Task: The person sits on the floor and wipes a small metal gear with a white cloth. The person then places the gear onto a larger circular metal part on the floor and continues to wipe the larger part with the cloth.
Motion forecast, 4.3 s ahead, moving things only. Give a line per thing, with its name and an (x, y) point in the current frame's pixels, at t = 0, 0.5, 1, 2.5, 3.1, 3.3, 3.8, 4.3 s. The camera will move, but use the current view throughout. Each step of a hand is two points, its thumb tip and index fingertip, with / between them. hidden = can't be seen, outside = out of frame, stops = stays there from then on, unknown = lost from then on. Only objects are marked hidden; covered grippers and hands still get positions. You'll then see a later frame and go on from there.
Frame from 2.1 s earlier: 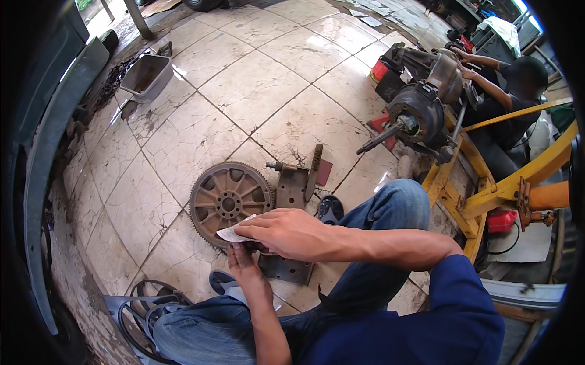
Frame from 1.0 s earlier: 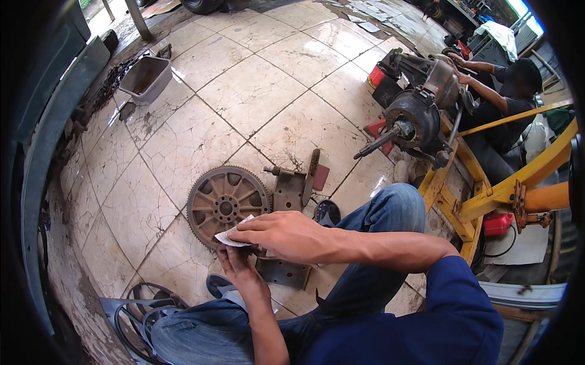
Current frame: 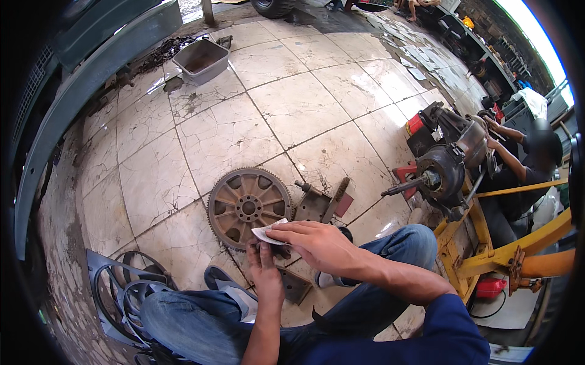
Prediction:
left hand: (261, 243)/(263, 233) (263, 241)/(271, 233) (264, 242)/(268, 234) (283, 247)/(268, 235) (274, 243)/(259, 232) stops

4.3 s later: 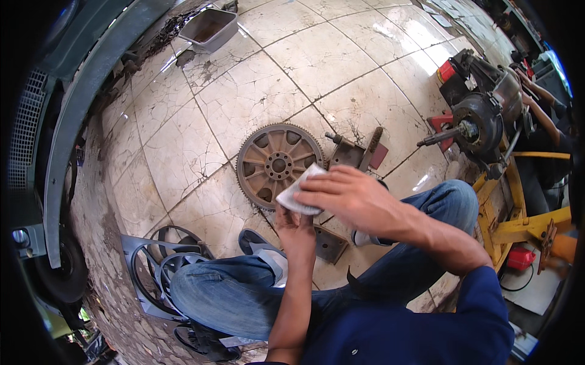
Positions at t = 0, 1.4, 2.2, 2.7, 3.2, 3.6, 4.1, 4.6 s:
white folded cloth: (299, 193) (290, 203) (291, 204) (289, 205) (290, 208) (298, 191) (299, 192) (293, 184)
small dark metal part: hidden hidden hidden hidden hidden hidden (303, 217) (292, 204)
left hand: (308, 202)/(295, 188) (313, 206)/(296, 188) (315, 208)/(297, 188) (319, 207)/(299, 189) (320, 206)/(300, 188) (320, 209)/(298, 190) (317, 208)/(300, 188) (300, 200)/(299, 189)
right hand: (325, 206)/(299, 192) (317, 219)/(291, 204) (320, 218)/(296, 199) (321, 216)/(295, 200) (320, 217)/(295, 200) (323, 212)/(296, 197) (323, 214)/(295, 202) (326, 202)/(298, 181)

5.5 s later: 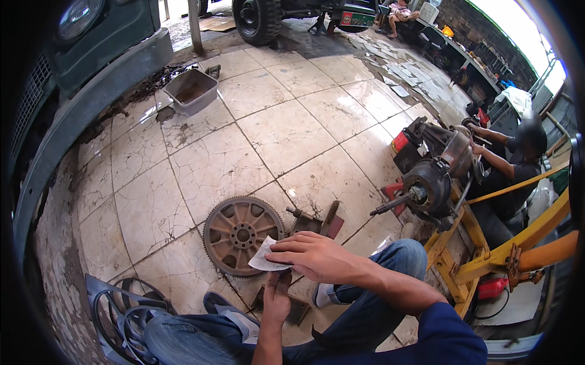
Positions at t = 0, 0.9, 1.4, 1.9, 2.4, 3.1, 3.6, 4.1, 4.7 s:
white folded cloth: (267, 257) (270, 256) (267, 257) (271, 254) (274, 242) (269, 250) (269, 251) (264, 251) (262, 258)
small dark metal part: (279, 275) (273, 271) (272, 269) (273, 268) (275, 263) (267, 269) stops
left hand: (286, 275)/(287, 262) (273, 266)/(276, 257) (267, 266)/(271, 255) (270, 269)/(273, 256) (273, 268)/(270, 255) (262, 268)/(260, 253) (259, 269)/(254, 257) stops
right hand: (294, 268)/(267, 256) (296, 266)/(273, 255) (294, 264)/(274, 255) (298, 257)/(282, 247) (300, 252)/(282, 239) (292, 266)/(270, 253) (286, 273)/(266, 258) (284, 270)/(266, 256) (281, 277)/(263, 261)

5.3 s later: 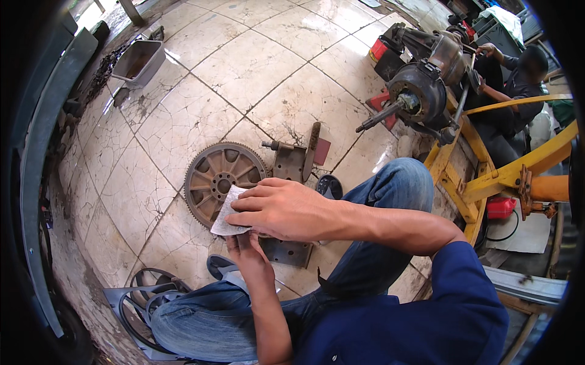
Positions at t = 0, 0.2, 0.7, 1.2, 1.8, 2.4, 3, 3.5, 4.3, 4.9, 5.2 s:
white folded cloth: (230, 214) (231, 208) (229, 208) (231, 201) (235, 202) (246, 199) (257, 196) (238, 181) (236, 211) stops
small dark metal part: (249, 229) (251, 229) (248, 228) (247, 214) (246, 216) (253, 215) (259, 214) (244, 211) (248, 228) stops
left hand: (245, 227)/(232, 212) (242, 224)/(234, 208) (235, 224)/(232, 208) (247, 223)/(242, 212) (253, 217)/(247, 210) (260, 217)/(252, 215) (270, 214)/(263, 214) (250, 216)/(247, 207) (249, 227)/(256, 217) (241, 231)/(253, 222) (244, 234)/(255, 225)
right hand: (255, 231)/(229, 216) (256, 226)/(232, 211) (257, 225)/(232, 208) (256, 211)/(241, 196) (264, 215)/(233, 199) (273, 212)/(244, 192) (280, 211)/(253, 190) (273, 194)/(241, 175) (270, 223)/(234, 214) (267, 224)/(230, 216) (263, 226)/(230, 216)

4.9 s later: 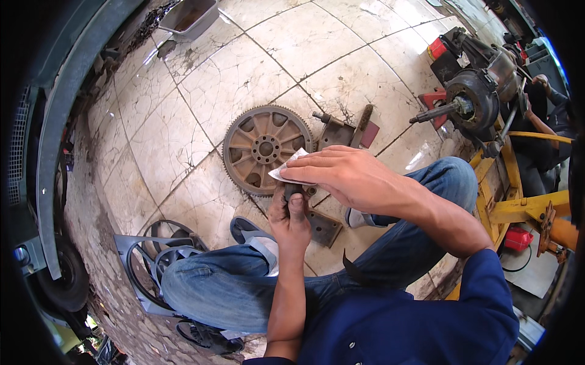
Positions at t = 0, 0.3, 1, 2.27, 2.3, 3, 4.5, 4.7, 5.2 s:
white folded cloth: (287, 169) (286, 170) (282, 171) (288, 173) (288, 173) (276, 178) (285, 174) (288, 165) (304, 152)
small dark metal part: (293, 192) (293, 196) (292, 192) (291, 194) (293, 194) (287, 202) (287, 199) (285, 195) (288, 189)
right hand: (320, 192)/(283, 176) (315, 193)/(283, 176) (318, 194)/(279, 178) (321, 188)/(287, 176) (321, 189)/(287, 176) (313, 195)/(277, 181) (320, 192)/(282, 176) (317, 191)/(284, 175) (328, 169)/(298, 153)

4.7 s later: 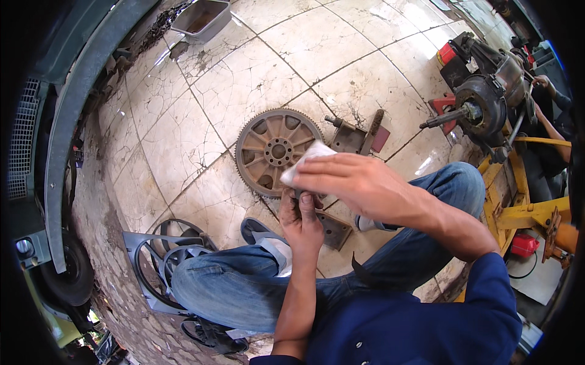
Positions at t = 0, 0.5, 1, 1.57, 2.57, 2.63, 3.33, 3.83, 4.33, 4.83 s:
white folded cloth: (304, 165) (319, 153) (310, 146) (308, 154) (298, 169) (298, 174) (313, 156) (299, 172) (308, 162) (302, 174)
small dark metal part: (300, 194) (303, 188) (310, 184) (313, 183) (301, 200) (301, 199) (304, 191) hidden hidden hidden
left hand: (302, 191)/(308, 181) (303, 198)/(312, 192) (315, 194)/(308, 182) (326, 193)/(310, 186) (317, 202)/(292, 176) (314, 202)/(290, 178) (310, 200)/(292, 175) (297, 207)/(287, 170) (292, 207)/(287, 169) (303, 216)/(291, 175)
right hand: (332, 191)/(300, 175) (342, 170)/(314, 154) (344, 165)/(317, 146) (344, 168)/(315, 152) (331, 197)/(299, 186) (330, 203)/(296, 193) (329, 203)/(297, 183) (326, 202)/(295, 188) (324, 201)/(292, 180) (321, 212)/(285, 197)

